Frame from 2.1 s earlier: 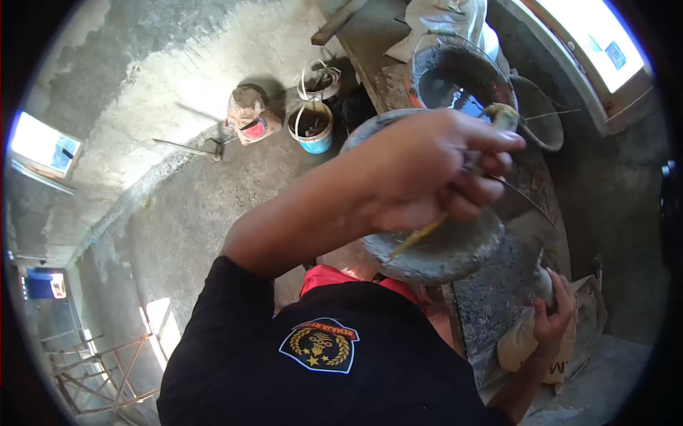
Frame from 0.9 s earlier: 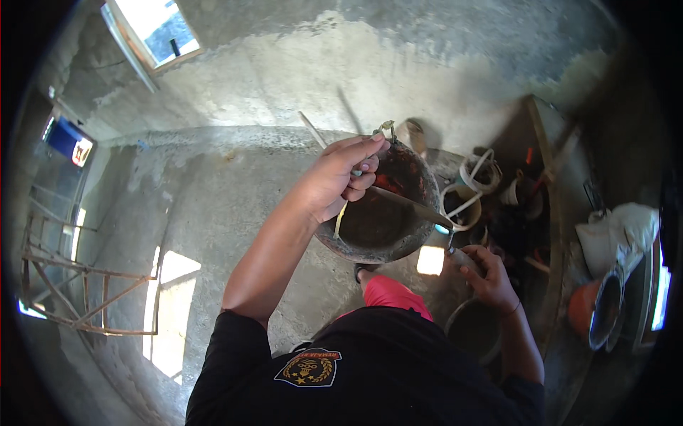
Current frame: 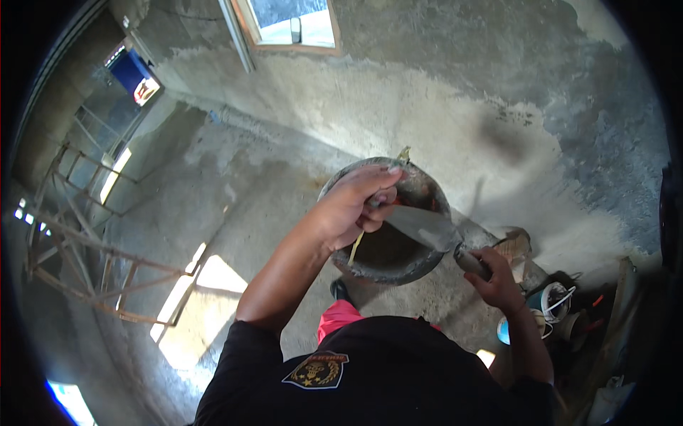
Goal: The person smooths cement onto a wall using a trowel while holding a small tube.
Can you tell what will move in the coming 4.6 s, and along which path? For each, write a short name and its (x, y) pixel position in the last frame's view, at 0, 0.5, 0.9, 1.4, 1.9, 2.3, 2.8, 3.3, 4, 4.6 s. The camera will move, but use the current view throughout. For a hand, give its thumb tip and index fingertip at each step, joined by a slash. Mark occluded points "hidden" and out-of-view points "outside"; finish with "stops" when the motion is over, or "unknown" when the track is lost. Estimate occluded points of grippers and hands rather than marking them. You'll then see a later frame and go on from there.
cement-coated bucket with handle: (386, 229) (304, 127) (344, 88) (375, 69) (375, 66) (376, 69) (387, 74) (392, 79) (376, 77) (352, 69)
metal masonry trowel: (440, 235) (390, 175) (407, 130) (425, 114) (407, 107) (407, 118) (411, 121) (413, 129) (393, 130) (375, 122)
left hand: (395, 167)/(398, 183) (324, 85)/(332, 98) (350, 60)/(361, 71) (384, 43)/(394, 57) (390, 47)/(398, 59) (397, 49)/(406, 59) (410, 57)/(413, 61) (412, 59)/(419, 68) (399, 62)/(405, 68) (368, 56)/(375, 60)
right hand: (468, 277)/(471, 256) (414, 206)/(422, 188) (422, 155)/(430, 141) (441, 135)/(448, 123) (418, 119)/(424, 113) (418, 127)/(423, 127) (426, 134)/(431, 133) (430, 144)/(436, 140) (411, 143)/(415, 140) (395, 132)/(398, 125)

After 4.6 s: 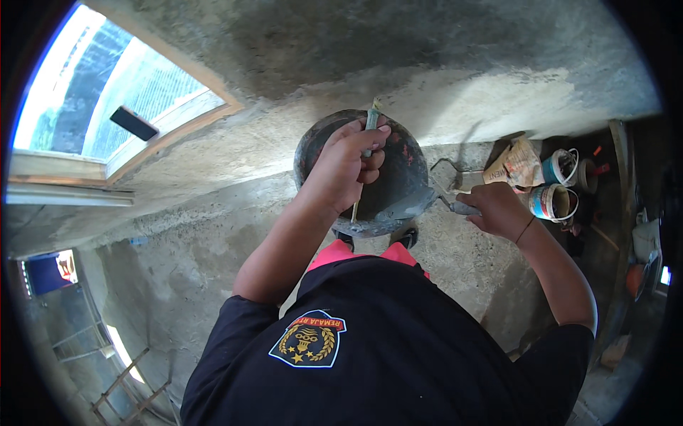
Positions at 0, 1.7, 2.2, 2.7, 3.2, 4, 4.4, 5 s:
cement-coated bucket with handle: (371, 181) (241, 183) (223, 184) (235, 186) (239, 192) (241, 201) (242, 205) (240, 207)
metal masonry trowel: (420, 204) (320, 173) (327, 135) (326, 107) (314, 121) (314, 109) (306, 125) (300, 130)
left hand: (384, 130)/(389, 121) (214, 158)/(229, 158) (198, 161)/(209, 162) (200, 174)/(211, 172) (208, 178)/(219, 177) (211, 188)/(220, 186) (212, 192)/(221, 190) (211, 196)/(220, 194)
right hand: (471, 220)/(461, 200) (359, 203)/(359, 182) (356, 163)/(357, 145) (357, 132)/(358, 117) (345, 143)/(346, 127) (340, 134)/(341, 118) (335, 142)/(334, 127) (330, 146)/(330, 132)

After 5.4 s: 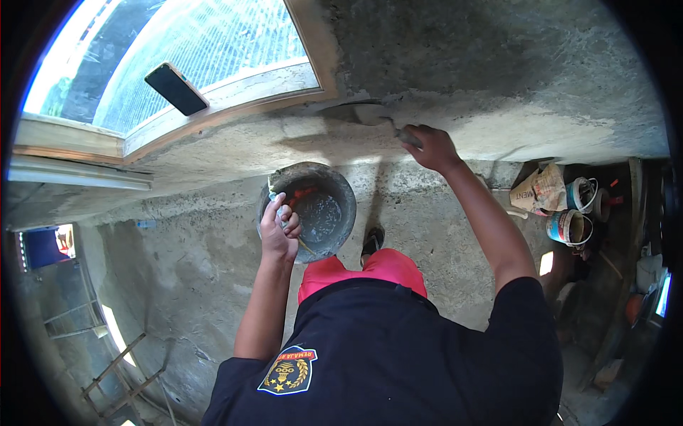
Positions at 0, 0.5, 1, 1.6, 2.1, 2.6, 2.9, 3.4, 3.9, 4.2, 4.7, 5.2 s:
cement-coated bucket with handle: (308, 212) (311, 208) (315, 208) (313, 208) (315, 206) (317, 205) (322, 206) (331, 200) (323, 188) (310, 187) (302, 189) (301, 187)
metal masonry trowel: (377, 116) (414, 111) (406, 115) (411, 114) (391, 110) (397, 108) (394, 125) (387, 110) (385, 107) (375, 118) (376, 113) (403, 172)
right hand: (406, 145)/(406, 128) (441, 149)/(443, 134) (430, 153)/(433, 137) (434, 149)/(437, 133) (422, 142)/(422, 126) (432, 137)/(430, 122) (427, 146)/(424, 134) (420, 136)/(416, 126) (424, 134)/(419, 119) (413, 142)/(407, 128) (410, 138)/(406, 124) (402, 203)/(401, 207)

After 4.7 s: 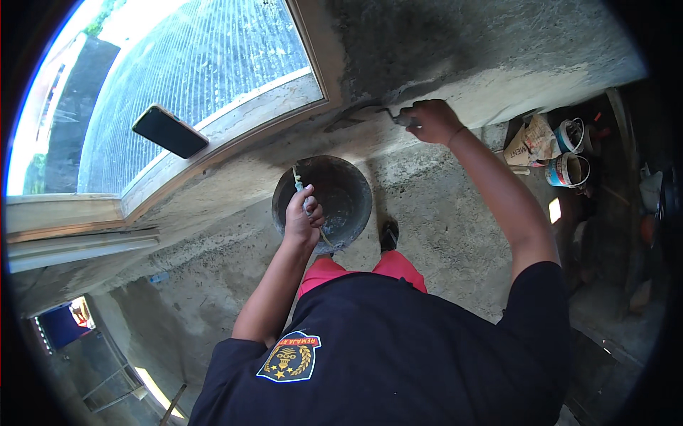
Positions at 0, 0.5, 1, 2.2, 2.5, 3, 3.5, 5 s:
cement-coated bucket with handle: (326, 203) (322, 202) (287, 197) (283, 201) (280, 200) (281, 202) (282, 203) (277, 201)
metal masonry trowel: (374, 112) (411, 162) (348, 136) (348, 133) (337, 145) (343, 134) (343, 134) (335, 142)
left hand: (309, 185)/(305, 197) (298, 185)/(295, 203) (268, 191)/(267, 205) (263, 193)/(262, 211) (260, 195)/(260, 212) unknown
right hand: (412, 128)/(404, 116) (418, 191)/(417, 196) (343, 163)/(323, 170) (333, 158)/(317, 164) (326, 160)/(312, 167) (330, 152)/(315, 159) (329, 153)/(317, 161) (319, 164)/(303, 169)

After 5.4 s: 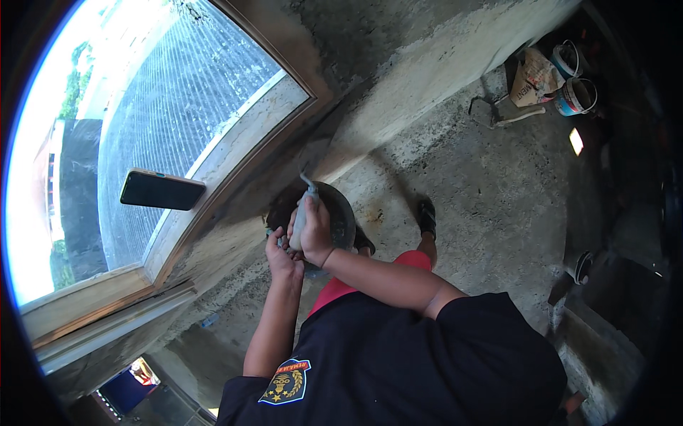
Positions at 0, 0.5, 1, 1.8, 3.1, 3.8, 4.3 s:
cement-coated bucket with handle: (320, 218) (327, 220) (329, 221) (313, 228) (331, 230) (325, 226) (338, 212)
metal masonry trowel: (312, 160) (307, 161) (308, 166) (375, 203) (361, 234) (368, 198) (408, 167)
left hand: (277, 225)/(282, 239) (280, 225)/(285, 235) (280, 225)/(286, 228) (282, 221)/(293, 220) (316, 207)/(330, 208) (301, 217)/(312, 216) (314, 203)/(324, 203)
right hand: (313, 192)/(301, 201) (314, 197)/(301, 205) (317, 198)/(303, 209) (412, 232)/(417, 211) (368, 208)/(369, 201) (416, 187)/(406, 173) (452, 188)/(449, 169)

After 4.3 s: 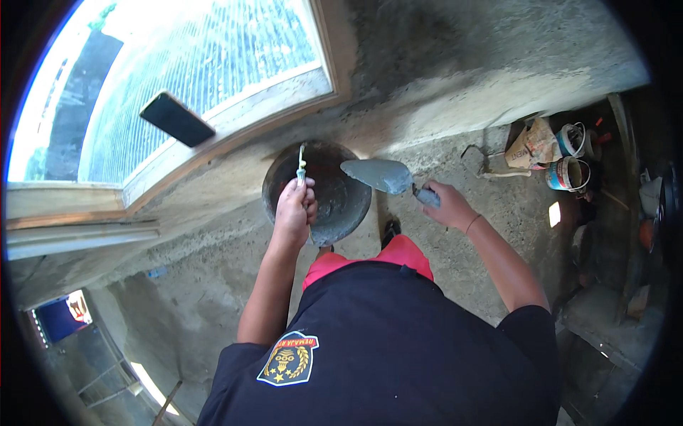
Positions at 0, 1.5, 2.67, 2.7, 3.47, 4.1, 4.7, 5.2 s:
cement-coated bucket with handle: (320, 194) (332, 204) (323, 206) (323, 205) (321, 205) (285, 209) (270, 209) (283, 210)
metal masonry trowel: (391, 179) (409, 112) (430, 100) (426, 97) (387, 129) (358, 139) (339, 143) (342, 144)
left hand: (302, 179)/(311, 183) (302, 205)/(312, 204) (300, 205)/(308, 205) (300, 204)/(308, 204) (293, 207)/(302, 207) (252, 212)/(261, 213) (236, 212)/(245, 214) (247, 212)/(255, 214)
right hand: (422, 208)/(425, 192) (440, 137)/(438, 126) (467, 124)/(463, 115) (464, 123)/(459, 113) (394, 164)/(394, 167) (344, 165)/(338, 172) (330, 168)/(321, 177) (342, 170)/(336, 182)

